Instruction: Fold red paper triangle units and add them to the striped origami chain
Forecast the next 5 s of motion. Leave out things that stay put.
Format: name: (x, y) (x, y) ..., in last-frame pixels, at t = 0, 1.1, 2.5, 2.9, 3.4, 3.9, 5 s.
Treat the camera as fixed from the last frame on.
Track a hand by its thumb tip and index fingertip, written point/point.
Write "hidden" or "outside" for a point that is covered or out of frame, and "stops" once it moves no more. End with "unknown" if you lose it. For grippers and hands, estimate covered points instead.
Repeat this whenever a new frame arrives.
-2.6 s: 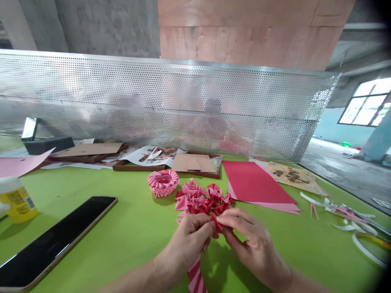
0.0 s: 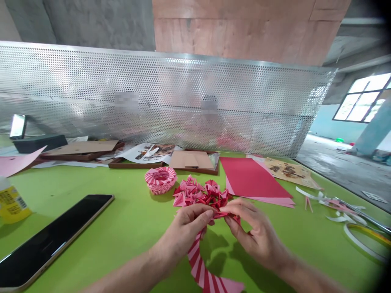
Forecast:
pink and red striped origami chain: (197, 262) (201, 262) (211, 223) stops
red paper triangle unit: (222, 214) (228, 211) (238, 214) (235, 221) (233, 227) (229, 229) (229, 230)
left hand: (216, 212)/(219, 216) (212, 216)/(216, 209) (212, 215)/(219, 233) (218, 220)/(226, 223) (221, 229)/(232, 228) (221, 229)/(224, 233) (217, 227)/(222, 231)
right hand: (229, 218)/(218, 214) (228, 207)/(226, 214) (242, 218)/(235, 214) (243, 226)/(235, 223) (242, 234)/(231, 229) (235, 237)/(225, 232) (231, 228)/(223, 231)

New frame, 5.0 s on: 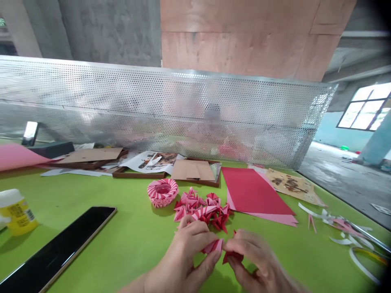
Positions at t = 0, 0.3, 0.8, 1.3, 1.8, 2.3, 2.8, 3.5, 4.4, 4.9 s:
pink and red striped origami chain: (211, 246) (210, 245) (210, 248) (217, 237) (221, 243) stops
red paper triangle unit: (231, 255) (231, 255) (232, 259) (240, 236) (234, 243) (232, 243) (232, 246) stops
left hand: (219, 250)/(223, 254) (219, 247)/(222, 254) (222, 253)/(223, 261) (212, 232)/(215, 251) (218, 242)/(223, 257) (218, 242)/(224, 254) (220, 244)/(224, 255) (223, 249)/(226, 258) (220, 244)/(225, 257) (223, 248)/(225, 258)
right hand: (233, 253)/(225, 256) (234, 256)/(223, 252) (234, 261)/(226, 258) (248, 240)/(243, 235) (241, 248)/(234, 245) (241, 246)/(233, 245) (240, 251)/(231, 247) stops

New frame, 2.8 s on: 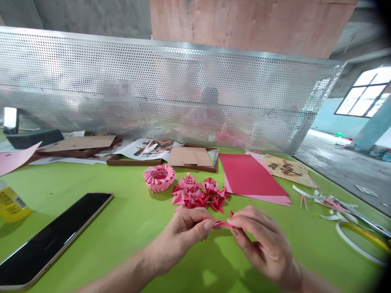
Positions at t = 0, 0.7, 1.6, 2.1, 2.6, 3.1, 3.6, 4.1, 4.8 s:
left hand: (215, 223)/(220, 234) (218, 228)/(222, 236) (216, 224)/(220, 235) (219, 227)/(221, 235) (219, 226)/(219, 235) (216, 222)/(219, 235) (221, 229)/(226, 233) stops
right hand: (235, 229)/(226, 226) (233, 229)/(226, 230) (235, 231)/(227, 227) (233, 229)/(227, 229) (233, 231)/(225, 227) (234, 232)/(226, 232) (231, 230)/(225, 232) (236, 235)/(228, 238) (235, 234)/(228, 234)

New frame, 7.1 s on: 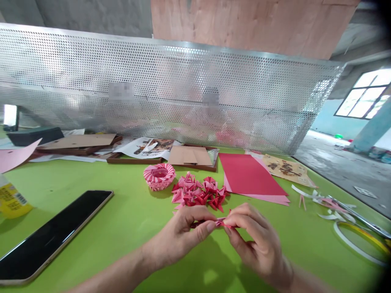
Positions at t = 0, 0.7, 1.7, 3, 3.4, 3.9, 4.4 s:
pink and red striped origami chain: (218, 222) (214, 227) (192, 246) (196, 254) (194, 259) stops
red paper triangle unit: (225, 225) (223, 212) (216, 203) (220, 208) (221, 212) stops
left hand: (219, 224)/(220, 233) (214, 211)/(220, 214) (209, 202)/(211, 198) (213, 208)/(215, 203) (216, 212)/(217, 206) (215, 212)/(217, 208) (215, 214)/(218, 210)
right hand: (229, 228)/(224, 228) (225, 216)/(215, 215) (216, 201)/(218, 211) (221, 204)/(218, 214) (220, 207)/(223, 221) (220, 211)/(225, 226) (220, 210)/(224, 225)

